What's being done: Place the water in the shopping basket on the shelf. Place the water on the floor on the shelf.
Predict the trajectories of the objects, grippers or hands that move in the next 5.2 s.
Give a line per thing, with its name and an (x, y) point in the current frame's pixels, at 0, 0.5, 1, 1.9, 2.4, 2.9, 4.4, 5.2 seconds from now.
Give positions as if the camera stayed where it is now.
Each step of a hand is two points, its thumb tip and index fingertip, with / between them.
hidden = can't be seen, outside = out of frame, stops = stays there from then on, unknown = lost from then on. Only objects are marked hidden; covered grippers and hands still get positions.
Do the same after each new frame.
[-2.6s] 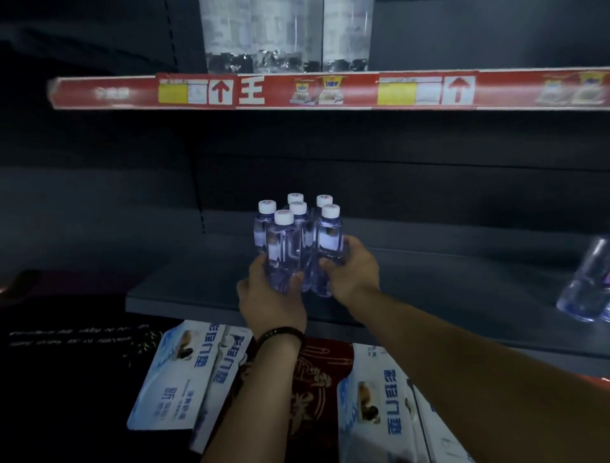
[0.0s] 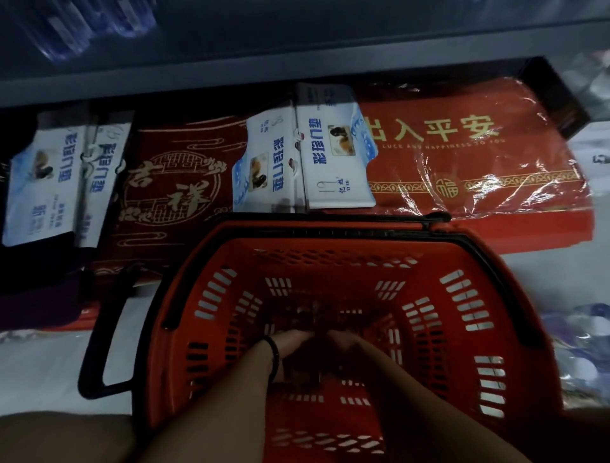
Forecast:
small purple water bottle: hidden (284, 339) (192, 235) outside outside outside stops
small purple water bottle: hidden hidden (262, 221) outside outside outside stops
red shopping basket: (343, 339) (343, 339) (343, 339) (343, 339) (343, 339) (343, 339) outside hidden

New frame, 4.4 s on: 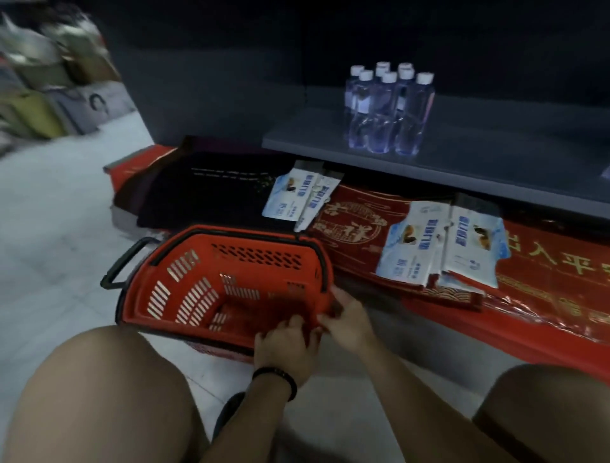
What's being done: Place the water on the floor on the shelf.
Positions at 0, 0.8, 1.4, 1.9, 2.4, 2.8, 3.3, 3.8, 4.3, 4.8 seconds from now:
red shopping basket: (229, 291) (190, 288) hidden hidden hidden hidden hidden hidden hidden hidden
left hand: (316, 330)/(303, 326) (429, 299)/(425, 304) outside outside outside outside outside outside outside outside
right hand: (319, 322)/(321, 288) (433, 303)/(430, 308) outside outside outside outside outside outside outside outside

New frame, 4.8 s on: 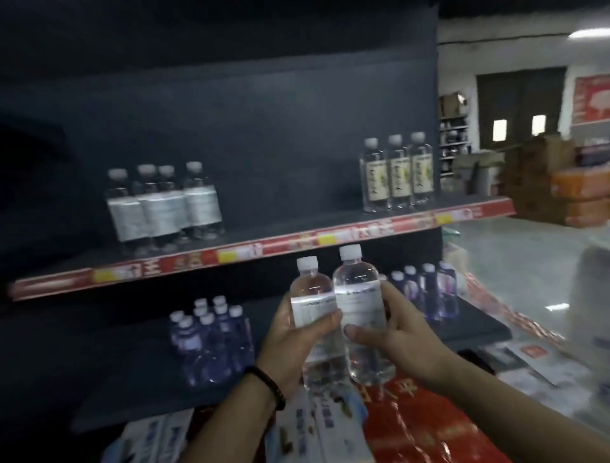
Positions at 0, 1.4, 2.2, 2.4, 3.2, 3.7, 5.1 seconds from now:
clear white-label water bottle: (316, 323) (179, 197) hidden hidden hidden hidden (190, 206)
clear white-label water bottle: (362, 315) (216, 200) (224, 199) stops
clear white-label water bottle: outside outside outside outside outside outside (342, 337)
clear white-label water bottle: outside outside outside outside outside outside (394, 329)
left hand: (339, 323)/(327, 289) (193, 237)/(195, 228) (485, 390)/(474, 393) outside outside outside (362, 334)/(339, 301)
right hand: (351, 332)/(353, 293) (225, 227)/(232, 209) (497, 354)/(495, 352) outside outside outside (384, 344)/(386, 304)

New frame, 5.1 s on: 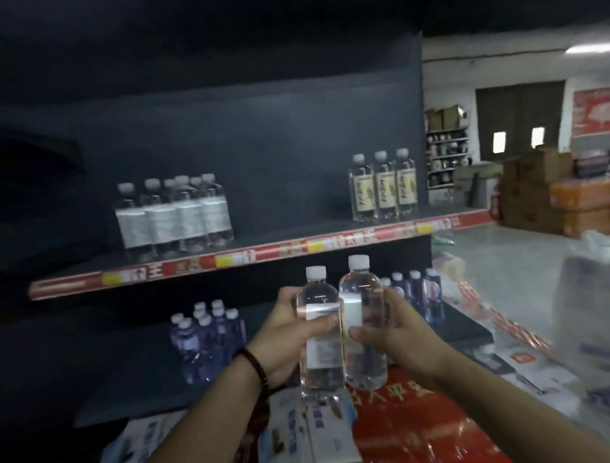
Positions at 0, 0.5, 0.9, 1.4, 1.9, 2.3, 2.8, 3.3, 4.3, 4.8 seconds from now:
clear white-label water bottle: (320, 331) (201, 214) (187, 214) (188, 218) (183, 218) stops
clear white-label water bottle: (363, 323) (235, 201) (215, 206) (213, 212) stops
left hand: (335, 326)/(317, 299) (216, 193)/(189, 174) (197, 198)/(172, 184) (206, 235)/(174, 219) (198, 233)/(171, 227) (203, 244)/(196, 238) (437, 376)/(426, 381) outside outside outside
right hand: (354, 336)/(359, 302) (218, 208)/(240, 182) (194, 211)/(216, 193) (203, 235)/(219, 204) (222, 240)/(225, 226) (232, 243)/(234, 230) (452, 348)/(457, 352) outside outside outside

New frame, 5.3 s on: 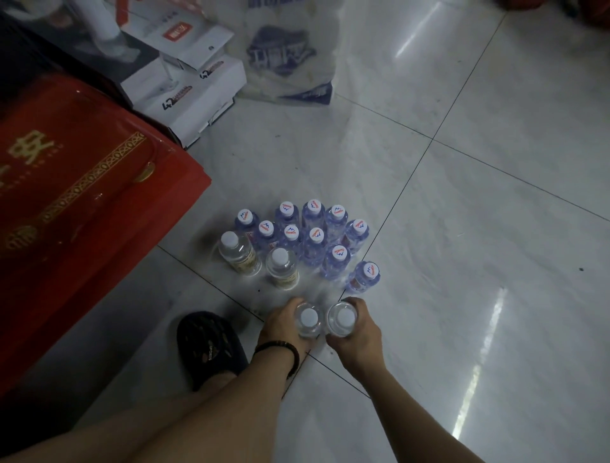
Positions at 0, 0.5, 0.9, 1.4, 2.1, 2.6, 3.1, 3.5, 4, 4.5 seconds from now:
clear white-label water bottle: (308, 321) (267, 319) hidden hidden hidden hidden hidden hidden hidden hidden
clear white-label water bottle: (342, 319) (329, 299) hidden hidden hidden hidden hidden hidden hidden hidden
left hand: (322, 338)/(310, 307) (295, 282)/(280, 261) unknown
right hand: (327, 336)/(342, 309) (298, 302)/(332, 283) outside unknown

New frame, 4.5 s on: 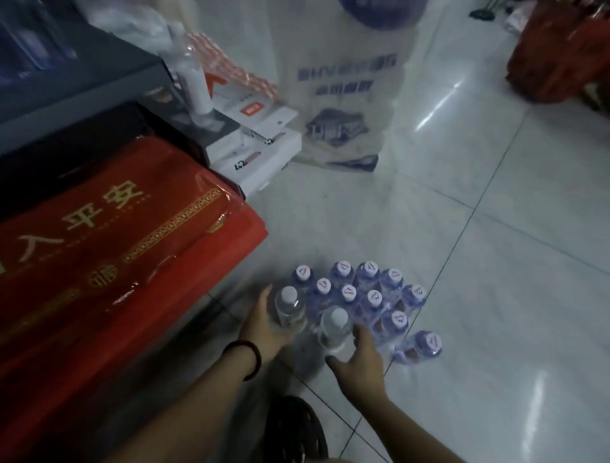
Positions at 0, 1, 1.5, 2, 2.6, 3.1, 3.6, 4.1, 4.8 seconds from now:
clear white-label water bottle: (290, 309) (272, 337) outside hidden hidden hidden hidden hidden hidden
clear white-label water bottle: (335, 331) (321, 335) outside hidden hidden hidden hidden hidden hidden
left hand: (302, 337)/(275, 287) (297, 350)/(275, 325) outside unknown
right hand: (326, 358)/(346, 327) (295, 344)/(323, 324) outside/(48, 285) unknown

